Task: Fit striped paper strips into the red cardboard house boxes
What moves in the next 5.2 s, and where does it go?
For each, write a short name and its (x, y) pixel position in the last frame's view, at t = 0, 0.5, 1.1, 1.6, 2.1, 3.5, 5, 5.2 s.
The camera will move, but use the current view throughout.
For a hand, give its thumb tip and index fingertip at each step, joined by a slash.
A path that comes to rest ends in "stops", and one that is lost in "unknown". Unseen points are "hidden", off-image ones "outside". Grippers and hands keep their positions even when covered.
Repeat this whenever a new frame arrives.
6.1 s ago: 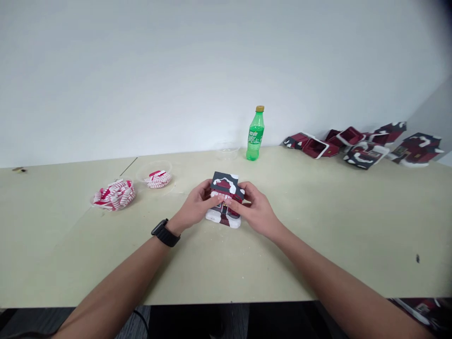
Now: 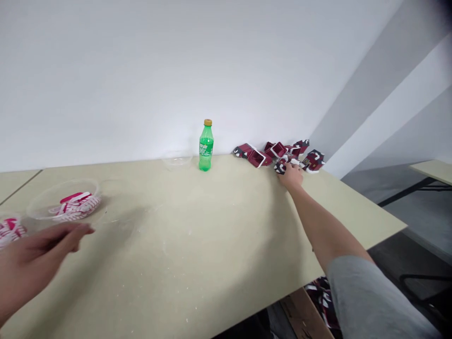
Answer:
red cardboard house box: (284, 166) (285, 172) (134, 242) (125, 244) (133, 239) (140, 228) (154, 223) (153, 224)
right hand: (279, 173)/(283, 166) (284, 173)/(287, 166) (140, 227)/(143, 226) (113, 263)/(131, 226) (114, 257)/(141, 219) (133, 231)/(154, 210) (160, 217)/(145, 211) (162, 217)/(144, 211)

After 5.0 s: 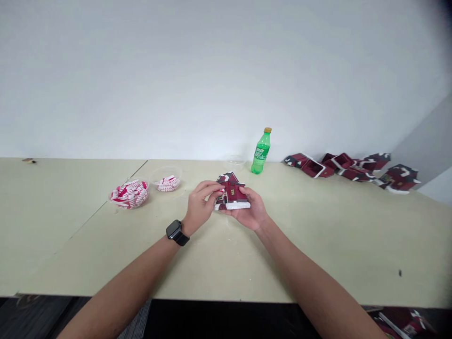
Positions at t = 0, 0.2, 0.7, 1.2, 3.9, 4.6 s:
left hand: (219, 190)/(225, 188) (220, 190)/(221, 186) (220, 188)/(223, 184) (220, 189)/(223, 187) (194, 178)/(192, 173) (207, 191)/(207, 192)
right hand: (237, 188)/(226, 183) (240, 187)/(226, 182) (238, 187)/(227, 183) (237, 186)/(224, 183) (225, 191)/(223, 185) (319, 168)/(323, 167)

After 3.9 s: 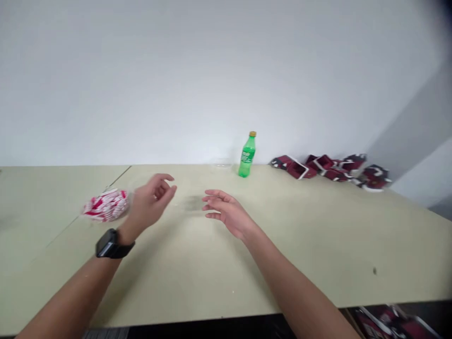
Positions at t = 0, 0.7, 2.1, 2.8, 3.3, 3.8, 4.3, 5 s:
red cardboard house box: (297, 169) (298, 168) (187, 199) (189, 224) (202, 209) (206, 208) (208, 204) (210, 206)
red and white striped paper strip: hidden hidden hidden hidden hidden hidden (115, 191) (200, 207)
left hand: (176, 189)/(174, 183) (192, 200)/(193, 201) (196, 203)/(197, 192) (204, 211)/(203, 202) (109, 198)/(100, 202) (116, 203)/(107, 210) (121, 192)/(114, 196) (202, 206)/(200, 205)
right hand: (208, 202)/(207, 195) (305, 170)/(308, 169) (218, 194)/(215, 192) (200, 220)/(203, 210) (208, 206)/(212, 204) (212, 203)/(216, 202) (211, 202)/(215, 199) (208, 208)/(218, 198)

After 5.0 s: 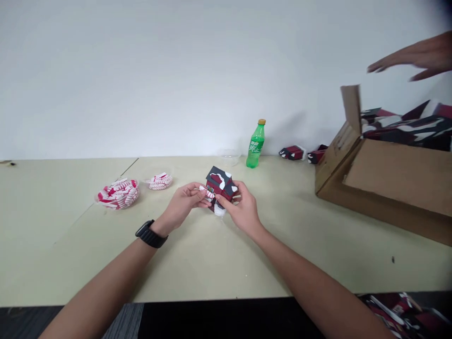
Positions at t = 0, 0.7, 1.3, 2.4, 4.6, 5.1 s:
red cardboard house box: (221, 189) (218, 190) (218, 192) (215, 197) hidden hidden
right hand: (216, 195)/(226, 186) (215, 199)/(225, 184) (214, 201)/(224, 186) (215, 201)/(219, 191) (268, 165)/(271, 160) (295, 156)/(298, 154)

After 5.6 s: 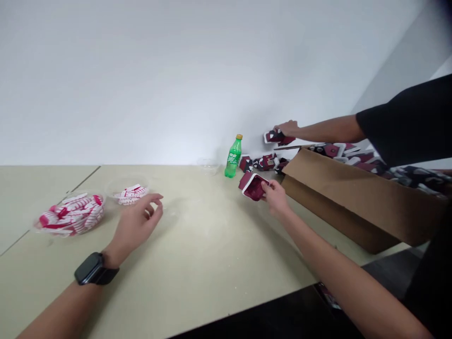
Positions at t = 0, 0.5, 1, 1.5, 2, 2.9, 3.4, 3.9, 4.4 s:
red cardboard house box: (254, 186) (192, 197) (199, 210) (207, 204) (210, 203) stops
red and white striped paper strip: hidden hidden hidden hidden hidden (157, 175) (189, 192) (199, 204) (198, 205)
left hand: (163, 206)/(163, 199) (187, 194)/(201, 193) (195, 206)/(199, 200) (76, 201)/(74, 202) unknown
right hand: (260, 179)/(264, 185) (209, 204)/(202, 205) (207, 203)/(199, 202) (209, 200)/(206, 199) (208, 201)/(205, 200) (213, 196)/(211, 196) (210, 198)/(209, 199) (209, 201)/(213, 193) (209, 207)/(214, 191)

